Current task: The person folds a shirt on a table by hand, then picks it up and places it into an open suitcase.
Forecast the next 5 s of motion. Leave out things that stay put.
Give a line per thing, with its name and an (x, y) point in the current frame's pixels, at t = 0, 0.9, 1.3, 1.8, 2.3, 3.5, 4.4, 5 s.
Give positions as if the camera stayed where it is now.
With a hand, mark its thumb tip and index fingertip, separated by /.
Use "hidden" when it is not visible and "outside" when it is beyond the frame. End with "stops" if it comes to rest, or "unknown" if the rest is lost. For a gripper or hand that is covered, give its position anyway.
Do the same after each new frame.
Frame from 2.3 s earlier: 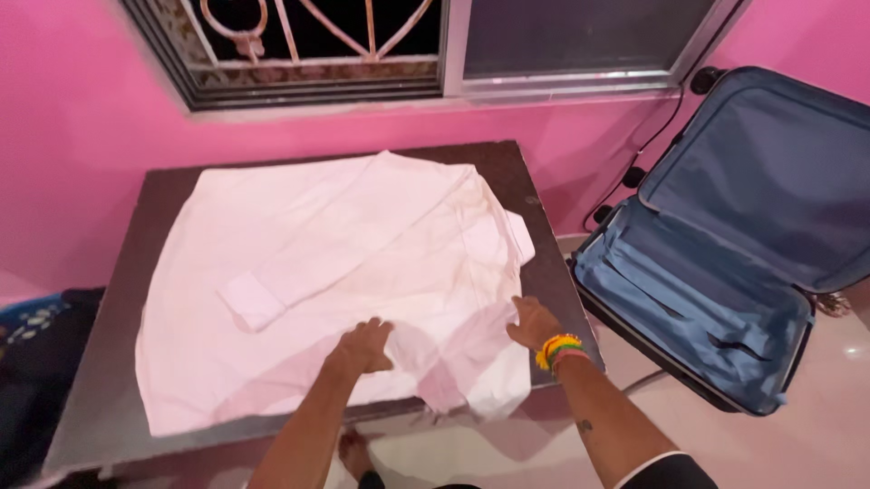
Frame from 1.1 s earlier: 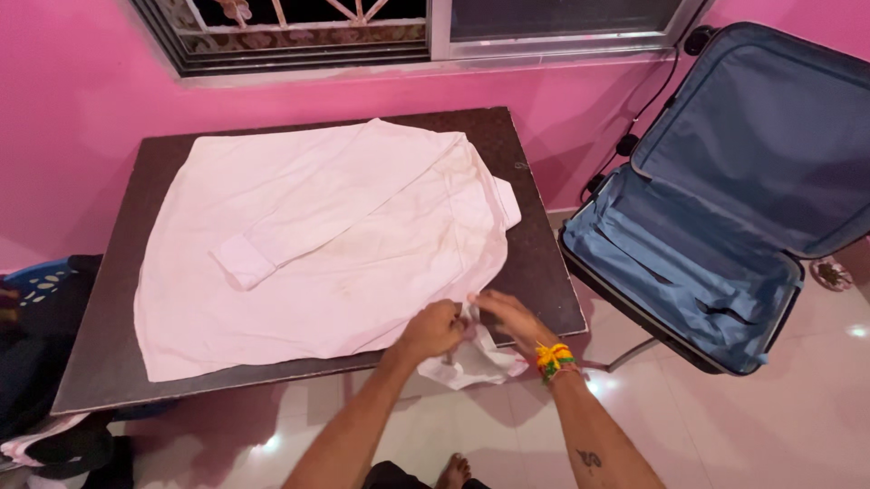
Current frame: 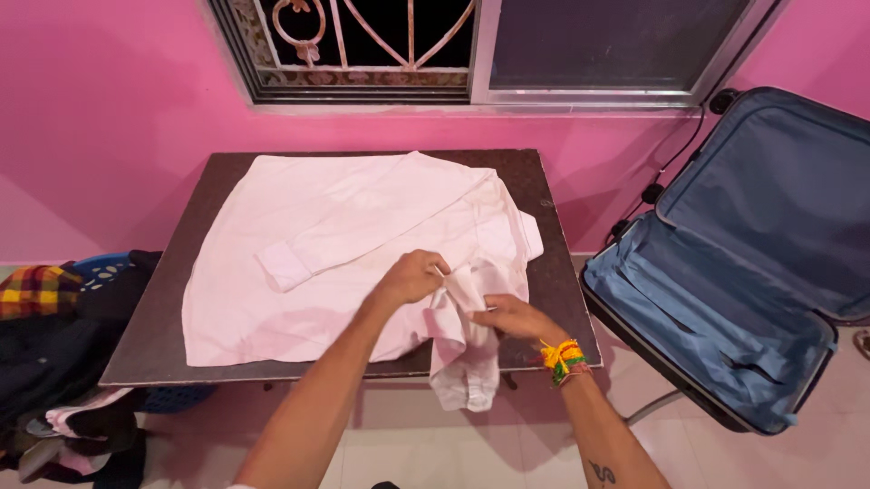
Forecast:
pale pink long-sleeved shirt: (360, 258) (343, 253) (336, 255) (335, 264) (350, 261) (386, 278) (392, 276) (389, 268)
left hand: (446, 286)/(447, 280) (416, 241)/(414, 225) (474, 258)/(434, 193) (382, 186)/(375, 156) (330, 150)/(344, 151) (283, 227)/(283, 223) (312, 223)/(316, 224) (313, 242)/(322, 215)
right hand: (473, 317)/(473, 322) (468, 268)/(469, 270) (454, 193)/(449, 190) (438, 186)/(435, 172) (363, 191)/(380, 168) (386, 265)/(404, 236) (445, 259)/(445, 262) (363, 254)/(370, 230)

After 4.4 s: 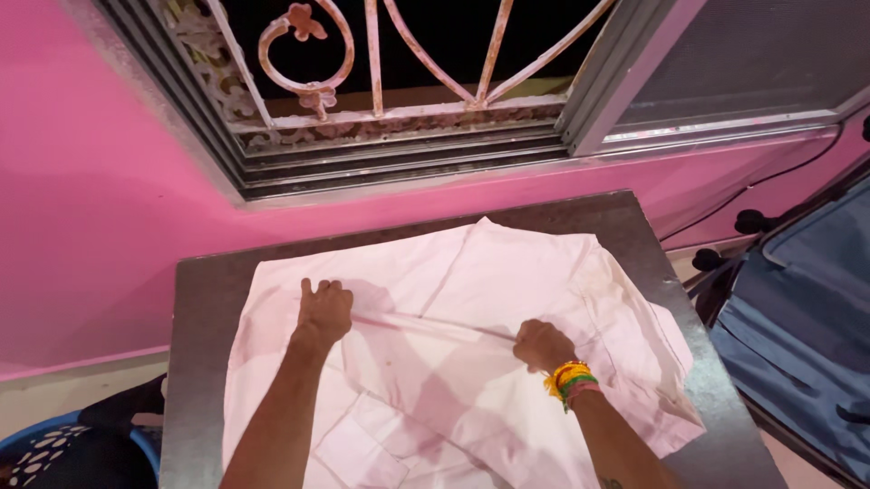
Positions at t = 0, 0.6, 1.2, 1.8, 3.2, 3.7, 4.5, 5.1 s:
pale pink long-sleeved shirt: (455, 374) (449, 363) (448, 364) (448, 366) (431, 366) (420, 360) (454, 372) (437, 369)
left hand: (338, 309)/(342, 306) (343, 334)/(350, 295) (304, 315)/(285, 299) (346, 320)/(339, 287) (504, 442)/(457, 417) (504, 458)/(482, 446) (536, 469)/(522, 432) (519, 463)/(488, 411)
right hand: (522, 349)/(520, 348) (417, 353)/(420, 317) (429, 348)/(435, 311) (414, 373)/(426, 329) (618, 382)/(620, 362) (601, 388)/(601, 377) (569, 418)/(574, 376) (584, 428)/(591, 385)

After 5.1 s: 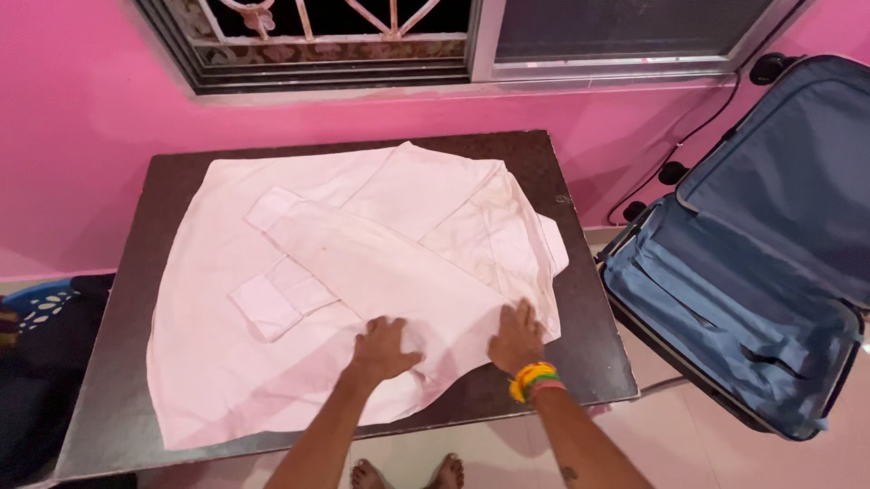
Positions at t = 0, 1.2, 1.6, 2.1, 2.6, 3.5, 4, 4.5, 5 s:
pale pink long-sleeved shirt: (356, 283) (351, 281) (349, 282) (357, 260) (353, 256) (371, 245) (359, 251) (360, 255) (369, 249)
left hand: (420, 361)/(401, 321) (389, 434)/(381, 348) (376, 418)/(391, 390) (355, 342)/(360, 330) (313, 315)/(315, 307) (307, 235)/(309, 224) (409, 299)/(414, 261) (413, 316)/(414, 258) (419, 312)/(396, 248)
right hand: (491, 341)/(502, 305) (442, 385)/(438, 328) (431, 383)/(436, 325) (468, 355)/(457, 330) (503, 322)/(502, 311) (521, 256)/(521, 246) (534, 240)/(532, 230) (448, 289)/(460, 259) (474, 274)/(492, 243)

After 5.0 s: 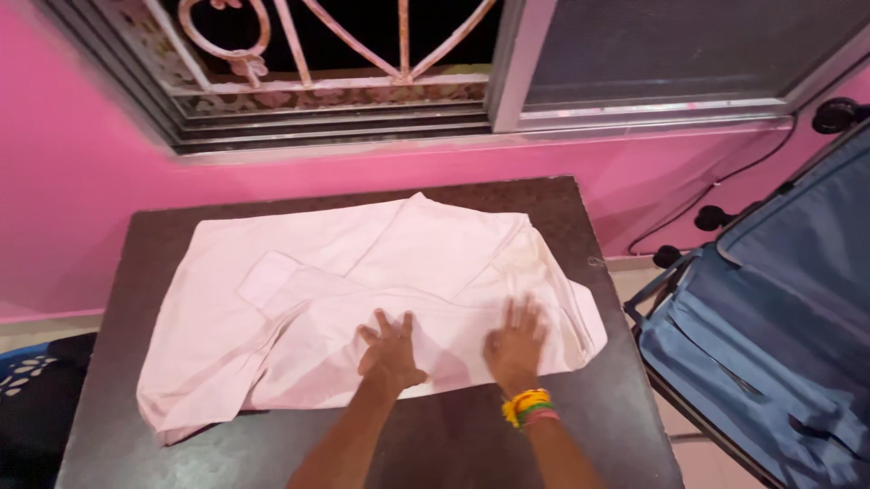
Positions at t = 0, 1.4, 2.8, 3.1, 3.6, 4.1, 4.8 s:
pale pink long-sleeved shirt: (378, 310) (377, 305) (379, 299) (388, 299) (377, 298) (370, 300) (361, 298)
left hand: (430, 383)/(407, 310) (365, 378)/(362, 320) (379, 375)/(366, 294) (385, 365)/(364, 298) (338, 373)/(321, 331) (195, 353)/(161, 331) (177, 304)/(177, 301)
right hand: (489, 337)/(509, 305) (428, 378)/(441, 308) (428, 296)/(453, 276) (367, 302)/(361, 295) (334, 321)/(338, 298) (320, 331)/(326, 298) (292, 329)/(317, 301)

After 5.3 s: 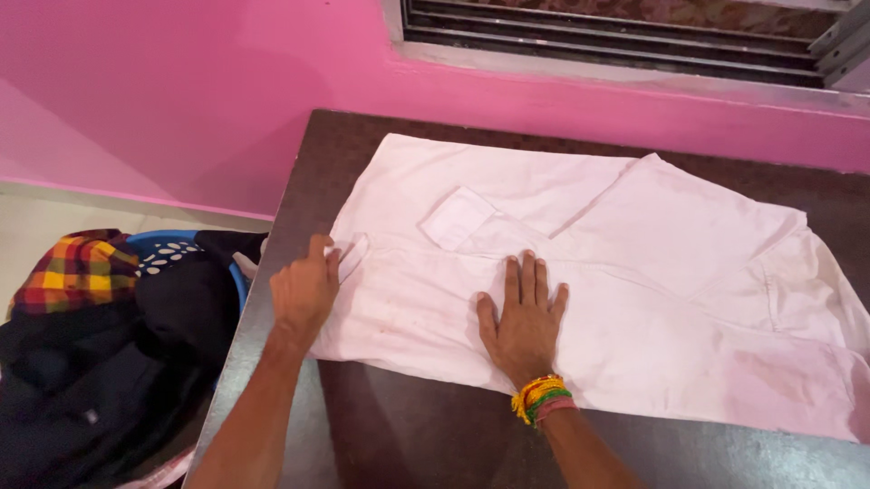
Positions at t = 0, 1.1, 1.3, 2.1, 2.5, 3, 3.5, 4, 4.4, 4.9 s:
left hand: (339, 253)/(328, 245) (463, 313)/(447, 273) (465, 314)/(444, 269) (444, 315)/(430, 263) (561, 328)/(558, 280) (385, 309)/(373, 262) (376, 308)/(366, 263) (380, 309)/(369, 264) (568, 309)/(574, 280) (580, 312)/(581, 281)
right hand: (483, 299)/(514, 259) (530, 259)/(529, 251) (500, 281)/(501, 265) (584, 298)/(613, 261) (586, 299)/(610, 260) (591, 296)/(610, 258) (396, 301)/(407, 257) (537, 305)/(559, 265) (559, 317)/(575, 275) (568, 338)/(580, 288)

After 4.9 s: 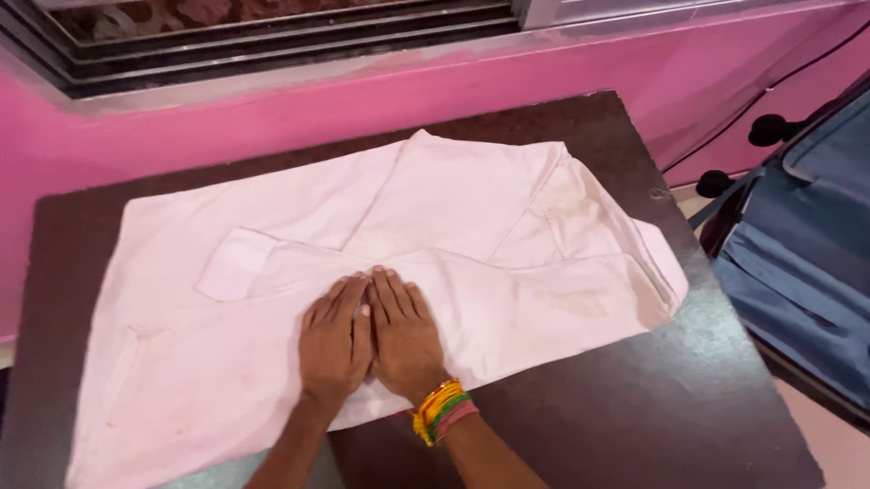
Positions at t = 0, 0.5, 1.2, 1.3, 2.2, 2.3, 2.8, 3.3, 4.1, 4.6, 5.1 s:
left hand: (361, 310)/(359, 277) (371, 318)/(361, 274) (356, 307)/(352, 264) (355, 308)/(351, 264) (359, 314)/(345, 264) (359, 315)/(343, 265) (354, 310)/(339, 267) (355, 310)/(342, 266) stops
right hand: (373, 337)/(374, 283) (542, 274)/(561, 234) (401, 289)/(406, 247) (436, 283)/(446, 240) (352, 297)/(355, 261) (352, 301)/(353, 263) (353, 266)/(347, 255) (360, 249)/(359, 257) (356, 253)/(359, 263) (356, 255)/(357, 264) (371, 257)/(367, 260)

